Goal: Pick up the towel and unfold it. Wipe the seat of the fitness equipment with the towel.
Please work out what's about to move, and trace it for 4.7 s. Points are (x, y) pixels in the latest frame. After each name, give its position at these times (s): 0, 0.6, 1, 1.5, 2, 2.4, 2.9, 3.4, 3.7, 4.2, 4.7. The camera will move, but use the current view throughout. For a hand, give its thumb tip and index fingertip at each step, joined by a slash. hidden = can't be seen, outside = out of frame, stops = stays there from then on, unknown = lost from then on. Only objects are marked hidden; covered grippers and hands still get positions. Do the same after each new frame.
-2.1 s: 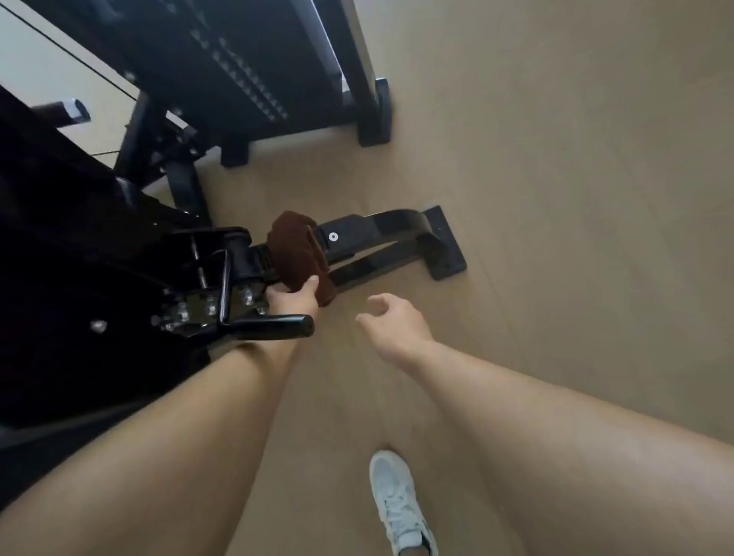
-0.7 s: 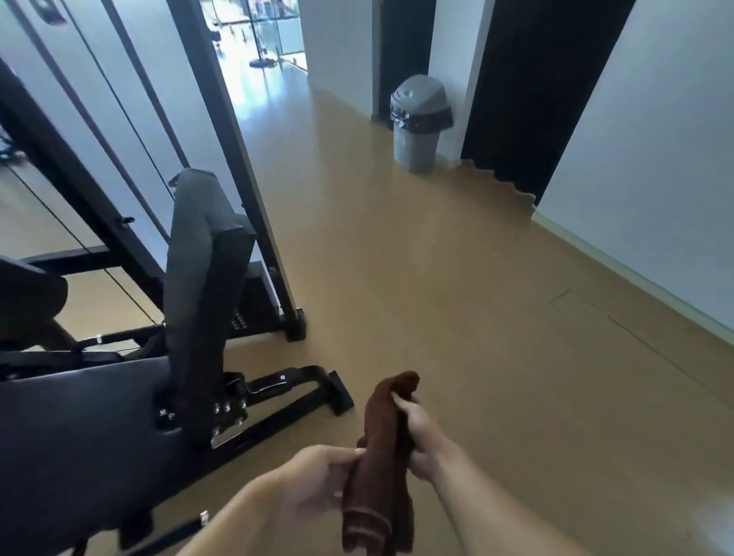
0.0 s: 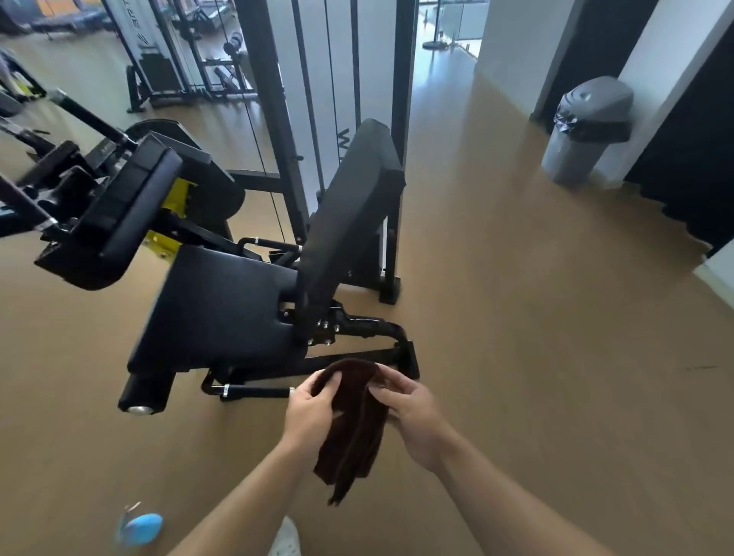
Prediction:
brown towel: (350, 424) (245, 399) (210, 386) (246, 316) (253, 309) (241, 303) (234, 317) (223, 292) (204, 282) (213, 332) (246, 330)
left hand: (338, 373)/(347, 373) (234, 390)/(242, 385) (218, 353)/(226, 356) (236, 293)/(245, 284) (251, 282)/(260, 275) (227, 314)/(234, 298) (198, 324)/(210, 313) (197, 293)/(203, 288) (162, 292)/(172, 283) (214, 340)/(207, 324) (253, 336)/(253, 318)
right hand: (371, 386)/(362, 373) (247, 385)/(254, 380) (233, 349)/(226, 346) (263, 291)/(256, 289) (260, 279)/(253, 271) (255, 281)/(250, 279) (259, 292)/(259, 296) (248, 271)/(248, 273) (194, 300)/(194, 299) (222, 326)/(247, 316) (262, 336)/(270, 324)

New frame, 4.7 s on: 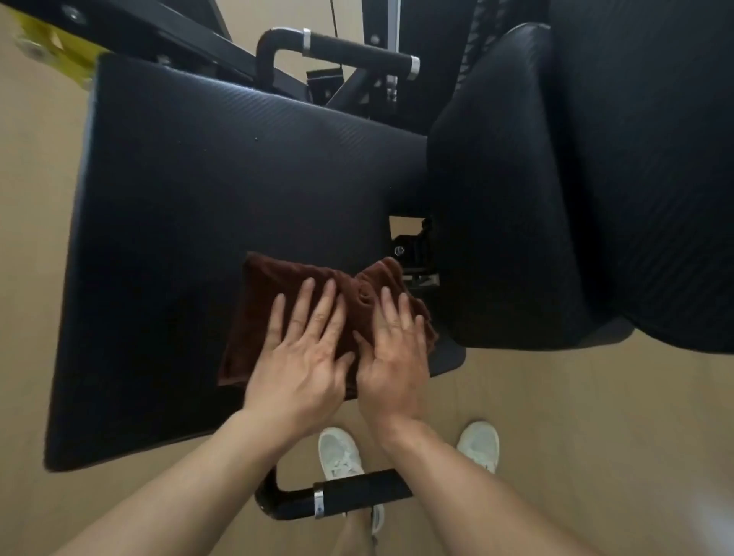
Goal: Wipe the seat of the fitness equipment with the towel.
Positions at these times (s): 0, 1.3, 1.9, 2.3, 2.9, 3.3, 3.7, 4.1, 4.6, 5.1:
brown towel: (327, 323) (373, 332) (355, 344) (117, 422) (277, 389) (356, 383) (371, 390) (172, 471) (142, 390) (158, 292)
left hand: (352, 348)/(341, 291) (398, 365)/(404, 311) (365, 392)/(360, 327) (126, 492)/(110, 426) (312, 440)/(275, 373) (317, 377)/(288, 329) (341, 417)/(327, 434) (60, 514)/(43, 531) (59, 389)/(42, 356) (152, 254)/(110, 210)
right hand: (367, 334)/(379, 295) (414, 368)/(410, 326) (377, 383)/(369, 334) (129, 463)/(82, 417) (320, 428)/(295, 381) (394, 390)/(381, 343) (383, 385)/(376, 337) (176, 484)/(136, 419) (130, 405)/(116, 364) (193, 287)/(187, 236)

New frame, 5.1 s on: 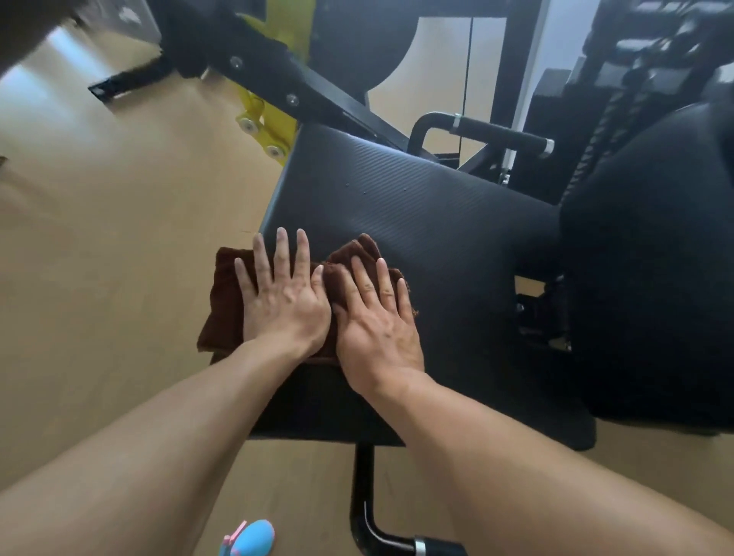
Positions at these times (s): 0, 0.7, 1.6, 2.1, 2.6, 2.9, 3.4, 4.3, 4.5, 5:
brown towel: (310, 298) (345, 181) (397, 218) (408, 267) (465, 190) (503, 191) (511, 188) (528, 356) (528, 381) (450, 277)
left hand: (315, 265)/(294, 227) (354, 150)/(329, 123) (419, 202)/(399, 169) (392, 296)/(357, 254) (456, 203)/(433, 166) (493, 197)/(484, 161) (504, 189)/(493, 163) (537, 396)/(532, 338) (527, 440)/(517, 386) (445, 339)/(437, 282)
right hand: (340, 298)/(343, 255) (375, 169)/(371, 141) (434, 221)/(430, 190) (403, 284)/(422, 240) (476, 192)/(490, 171) (512, 194)/(544, 185) (516, 187)/(538, 187) (542, 382)/(570, 343) (536, 414)/(570, 370) (461, 289)/(475, 247)

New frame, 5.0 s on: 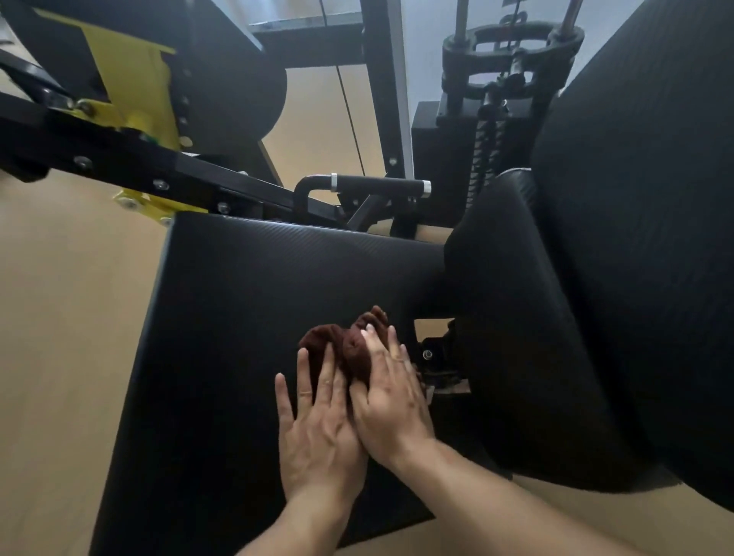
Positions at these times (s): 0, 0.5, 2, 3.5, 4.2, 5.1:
brown towel: (347, 353) (378, 254) (378, 329) hidden outside (141, 431)
left hand: (356, 416)/(338, 359) (374, 275)/(365, 236) (369, 359)/(369, 315) unknown
right hand: (357, 369)/(366, 318) (392, 265)/(414, 233) (383, 355)/(386, 304) unknown

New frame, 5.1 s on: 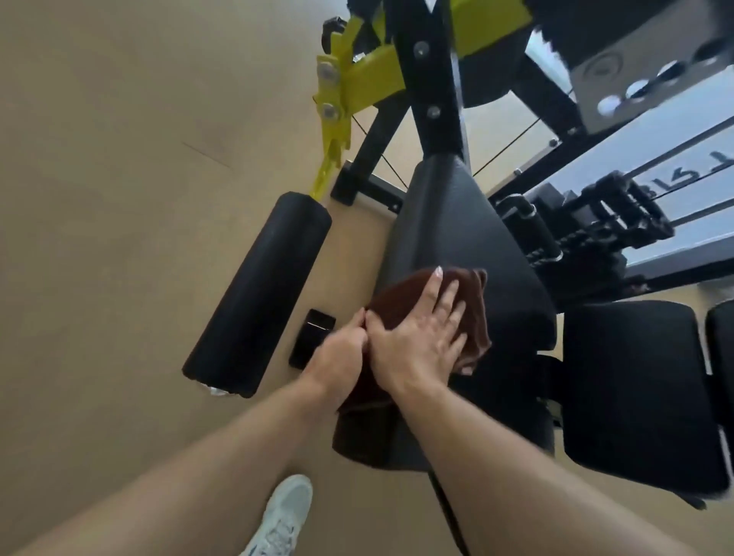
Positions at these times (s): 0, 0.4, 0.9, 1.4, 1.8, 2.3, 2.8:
brown towel: (413, 327) (417, 294) (403, 340) (393, 356) (408, 269) (411, 240) (390, 353)
left hand: (370, 328)/(374, 307) (380, 330)/(374, 297) (349, 406)/(370, 351) (347, 407)/(354, 360) (378, 280)/(380, 261) (381, 289)/(383, 266) (332, 438)/(350, 407)
right hand: (371, 306)/(447, 268) (381, 287)/(422, 234) (368, 345)/(384, 293) (358, 354)/(368, 296) (384, 258)/(380, 222) (379, 238)/(375, 223) (344, 363)/(333, 338)

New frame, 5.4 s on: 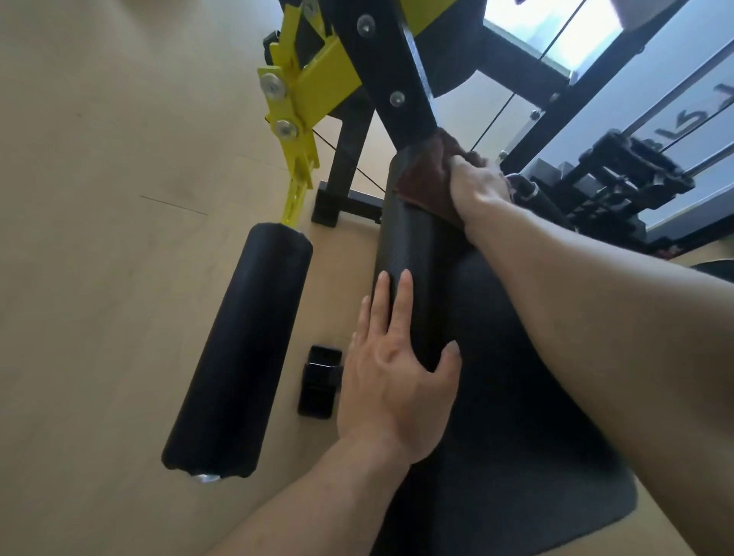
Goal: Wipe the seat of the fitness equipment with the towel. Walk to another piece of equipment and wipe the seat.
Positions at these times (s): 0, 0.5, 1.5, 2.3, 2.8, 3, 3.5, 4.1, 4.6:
brown towel: (438, 178) (412, 200) outside outside (672, 521) (635, 466) outside outside hidden
left hand: (454, 336)/(405, 261) (390, 319)/(338, 285) outside outside outside outside outside outside unknown
right hand: (452, 151)/(466, 161) (385, 206)/(388, 165) outside/(418, 500) outside (671, 506)/(658, 478) (627, 478)/(600, 434) outside outside unknown

